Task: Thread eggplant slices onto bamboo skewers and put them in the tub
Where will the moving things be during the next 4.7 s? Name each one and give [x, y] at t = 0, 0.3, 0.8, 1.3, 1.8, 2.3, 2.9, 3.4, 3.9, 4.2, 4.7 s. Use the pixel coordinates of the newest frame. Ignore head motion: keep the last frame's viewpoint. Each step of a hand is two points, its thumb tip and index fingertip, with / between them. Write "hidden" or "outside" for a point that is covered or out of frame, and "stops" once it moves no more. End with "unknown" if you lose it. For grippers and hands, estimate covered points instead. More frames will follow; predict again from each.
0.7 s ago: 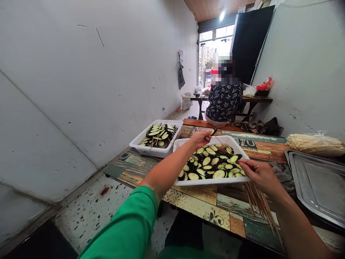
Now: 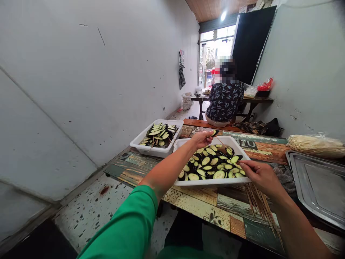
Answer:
bamboo skewer with eggplant slices: [232, 155] [231, 155] [231, 155] [231, 155] [232, 156] [233, 156] [236, 150] [236, 151] [235, 149] [232, 151] [228, 155]
eggplant slice: [215, 133] [212, 132] [214, 133] [215, 133] [217, 135] [219, 137] [235, 148] [235, 149] [234, 149] [232, 150] [227, 154]
eggplant slice: hidden hidden hidden hidden hidden hidden hidden hidden [216, 147] [216, 136] [213, 133]
left hand: [214, 133]/[215, 132] [212, 132]/[212, 132] [212, 132]/[212, 132] [215, 132]/[214, 133] [218, 135]/[217, 135] [221, 138]/[220, 139] [221, 142]/[220, 145] [209, 160]/[214, 160] [221, 144]/[217, 147] [218, 135]/[218, 138] [211, 133]/[210, 133]

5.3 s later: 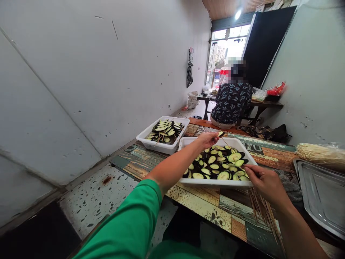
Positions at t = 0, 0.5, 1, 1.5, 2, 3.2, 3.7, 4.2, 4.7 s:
bamboo skewer with eggplant slices: [235, 158] [236, 158] [237, 158] [238, 158] [237, 157] [243, 153] [237, 156] stops
eggplant slice: [234, 157] [236, 157] [236, 158] [237, 158] [237, 157] [243, 152] [237, 156] stops
eggplant slice: [220, 133] [222, 134] [224, 136] [226, 137] [231, 143] [241, 145] [233, 149] stops
left hand: [219, 134]/[218, 133] [222, 134]/[219, 133] [227, 136]/[222, 136] [228, 138]/[225, 137] [235, 144]/[230, 143] [225, 159]/[224, 156] [225, 142]/[223, 139] [219, 136]/[218, 133] [221, 137]/[220, 134]

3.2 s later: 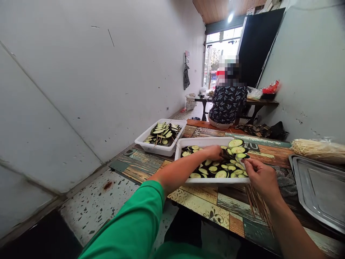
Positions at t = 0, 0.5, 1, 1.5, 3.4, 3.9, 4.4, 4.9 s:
bamboo skewer with eggplant slices: [238, 150] [232, 153] [231, 155] [231, 155] [237, 143] [234, 145] [228, 150] [236, 145]
eggplant slice: [238, 150] [232, 153] [231, 155] [231, 155] [237, 143] [234, 145] [228, 150] [236, 145]
eggplant slice: [236, 143] [228, 148] [227, 148] [227, 149] [234, 137] [231, 139] [224, 145] [233, 138]
eggplant slice: hidden [217, 138] [216, 134] [218, 134] [230, 131] [227, 134] [219, 141] [229, 134]
left hand: [222, 157]/[221, 155] [222, 141]/[219, 138] [215, 136]/[214, 133] [217, 136]/[216, 134] [220, 144]/[218, 144] [219, 155]/[220, 153] [215, 133]/[215, 133] [219, 156]/[217, 155]

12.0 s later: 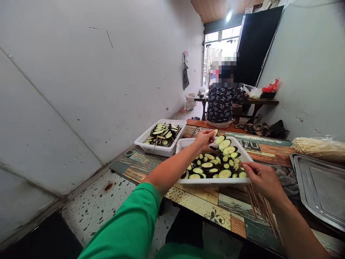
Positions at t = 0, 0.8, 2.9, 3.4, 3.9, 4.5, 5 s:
bamboo skewer: hidden hidden hidden hidden [235, 144] [231, 153] [231, 152]
left hand: [218, 130]/[215, 132] [221, 131]/[218, 133] [224, 165]/[227, 162] [227, 163]/[228, 165] [220, 139]/[221, 137] [219, 141]/[220, 140] [218, 140]/[219, 140]

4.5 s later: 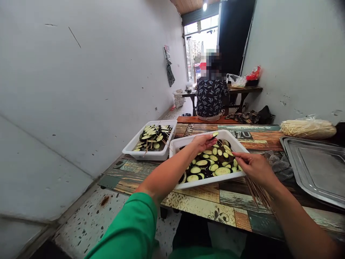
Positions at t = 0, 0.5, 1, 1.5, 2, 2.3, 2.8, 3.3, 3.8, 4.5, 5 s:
bamboo skewer: [226, 147] [226, 146] [226, 146] [227, 146] [234, 140] [230, 141] [231, 135] [229, 133] [223, 141] stops
eggplant slice: [215, 134] [214, 133] [215, 133] [218, 134] [239, 146] [225, 132] [235, 138] [237, 139] [232, 145] stops
eggplant slice: hidden hidden hidden hidden hidden hidden hidden [211, 132] [205, 128] stops
left hand: [213, 136]/[214, 135] [212, 135]/[213, 135] [212, 135]/[213, 135] [215, 136]/[216, 136] [237, 148]/[235, 148] [225, 135]/[223, 134] [214, 155]/[214, 152] [210, 133]/[211, 133] [205, 128]/[206, 129] [203, 128]/[204, 127] [202, 127]/[203, 127]
right hand: [238, 158]/[231, 154] [237, 158]/[231, 154] [237, 158]/[231, 154] [238, 158]/[231, 155] [239, 153]/[236, 155] [238, 152]/[232, 151] [242, 152]/[236, 149] [241, 151]/[236, 151] [238, 156]/[231, 154] stops

